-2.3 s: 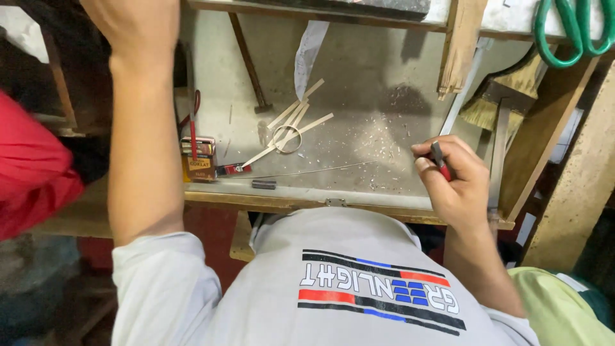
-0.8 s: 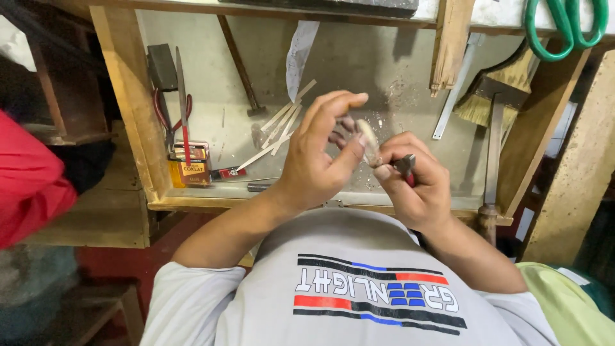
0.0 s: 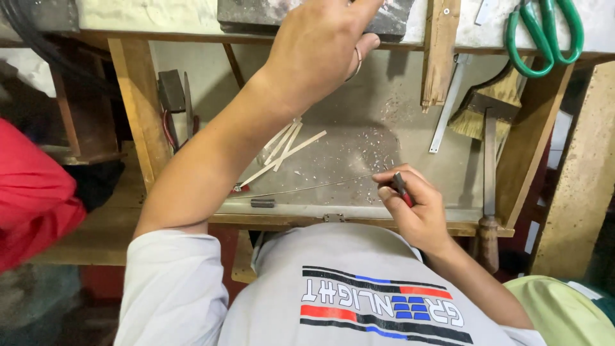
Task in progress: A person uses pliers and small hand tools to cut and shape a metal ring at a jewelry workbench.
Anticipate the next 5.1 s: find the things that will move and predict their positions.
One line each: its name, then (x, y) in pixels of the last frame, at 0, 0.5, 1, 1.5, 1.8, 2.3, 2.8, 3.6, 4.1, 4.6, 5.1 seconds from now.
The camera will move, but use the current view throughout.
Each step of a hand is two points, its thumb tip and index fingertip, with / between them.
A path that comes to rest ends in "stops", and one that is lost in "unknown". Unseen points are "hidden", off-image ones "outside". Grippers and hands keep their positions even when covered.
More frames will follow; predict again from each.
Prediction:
open silver bangle ring: (354, 63) (343, 93) (330, 125) (317, 161) (333, 187) (341, 203) (342, 195) (384, 162) (372, 196) (373, 212) (381, 219)
red-handled flat pliers: (402, 189) (406, 187) (408, 183) (404, 179) (420, 185) (421, 193) (421, 182) (443, 186) (445, 196) (440, 199) (430, 203)
short thin wire pin: hidden hidden hidden hidden (381, 162) hidden hidden hidden hidden (400, 185) (398, 186)
right hand: (385, 188)/(376, 182) (387, 185)/(382, 175) (390, 183)/(383, 174) (386, 183)/(376, 173) (397, 184)/(388, 173) (392, 185)/(393, 177) (394, 175)/(393, 177) (406, 191)/(404, 190) (411, 185)/(410, 189) (411, 181)/(413, 180) (412, 187)/(412, 181)

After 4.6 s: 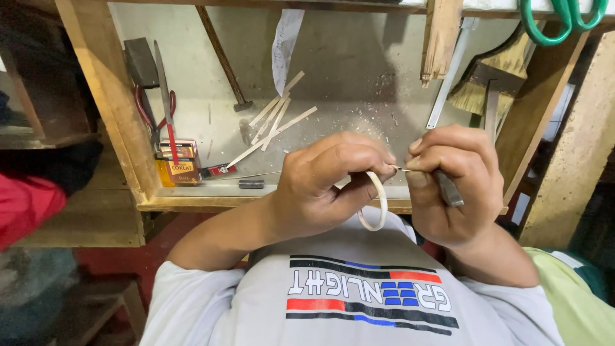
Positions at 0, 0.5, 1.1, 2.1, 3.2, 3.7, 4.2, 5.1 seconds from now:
open silver bangle ring: (373, 201) (381, 208) (389, 201) (380, 183) (378, 193) (379, 199) (377, 202) (380, 194)
red-handled flat pliers: (447, 186) (436, 190) (428, 184) (434, 197) (434, 206) (436, 202) (449, 206) (439, 200)
left hand: (391, 176)/(389, 170) (384, 187)/(385, 175) (383, 171)/(394, 164) (385, 176)/(395, 167) (386, 185)/(391, 180) (386, 187)/(390, 184) (390, 193)/(394, 188) (384, 175)/(375, 163)
right hand: (416, 166)/(417, 164) (417, 173)/(416, 166) (429, 158)/(416, 158) (410, 179)/(410, 158) (407, 183)/(409, 167) (406, 180)/(411, 168) (414, 186)/(412, 175) (410, 176)/(408, 170)

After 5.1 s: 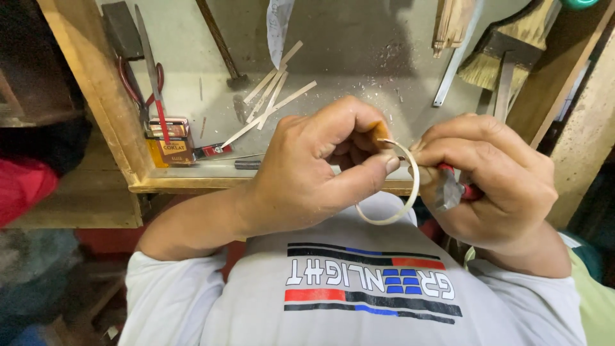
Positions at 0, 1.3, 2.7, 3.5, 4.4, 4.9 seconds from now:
open silver bangle ring: (387, 182) (398, 222) (395, 207) (386, 198) (397, 205) (344, 198)
red-handled flat pliers: (452, 187) (455, 211) (491, 167) (496, 148) (497, 169) (498, 149)
short thin wire pin: hidden (409, 175) (412, 168) hidden (438, 161) (429, 180)
left hand: (392, 160)/(383, 147) (390, 199)/(394, 182) (389, 170)/(386, 170) (395, 182)/(382, 165) (380, 171)/(384, 168) (406, 179)/(412, 159)
right hand: (421, 161)/(418, 155) (423, 169)/(428, 163) (428, 155)/(435, 156) (436, 173)/(432, 167) (445, 157)/(440, 153) (438, 177)/(425, 169)

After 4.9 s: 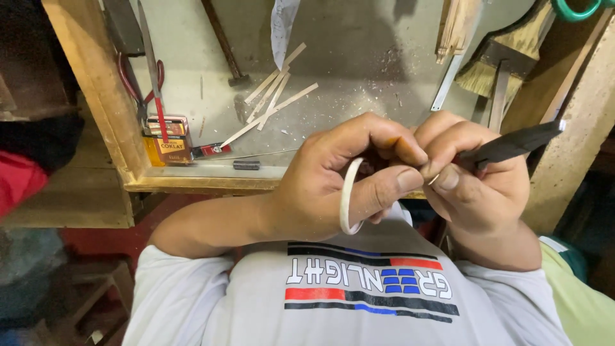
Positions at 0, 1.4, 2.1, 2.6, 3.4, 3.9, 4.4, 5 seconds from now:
open silver bangle ring: (351, 196) (357, 207) (365, 220) (363, 222) (338, 192) (310, 192) (339, 196) (350, 205)
red-handled flat pliers: (502, 150) (421, 188) (422, 197) (425, 197) (428, 188) (428, 185) (421, 183) (425, 189)
left hand: (413, 177)/(418, 158) (393, 166)/(391, 161) (398, 184)/(399, 178) (400, 185)/(404, 174) (396, 168)/(409, 147) (389, 173)/(413, 155) (394, 171)/(410, 157) (402, 183)/(414, 163)
right hand: (443, 177)/(429, 169) (400, 199)/(395, 195) (401, 201)/(406, 210) (400, 203)/(389, 191) (407, 193)/(396, 183) (410, 184)/(403, 180) (411, 182)/(392, 161) (414, 178)/(394, 154)

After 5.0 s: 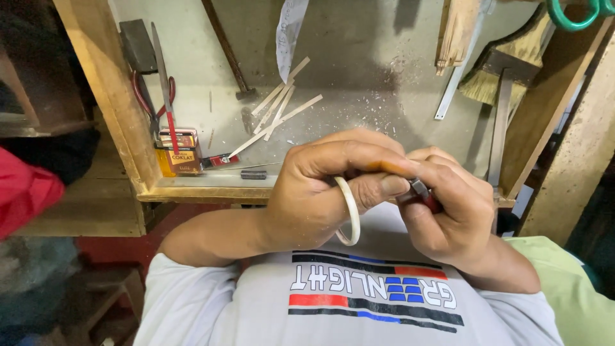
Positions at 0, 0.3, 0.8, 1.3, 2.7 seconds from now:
open silver bangle ring: (348, 210) (351, 216) (353, 224) (353, 233) (362, 242)
red-handled flat pliers: (424, 194) (424, 196) (429, 206) (427, 205) (481, 226)
left hand: (398, 189)/(408, 169) (402, 194)/(412, 174) (408, 207)/(417, 186) (409, 209)/(410, 195) (410, 214)/(409, 194)
right hand: (413, 183)/(392, 160) (415, 186)/(396, 173) (423, 202)/(428, 216) (406, 198)/(401, 207) (414, 203)/(437, 198)

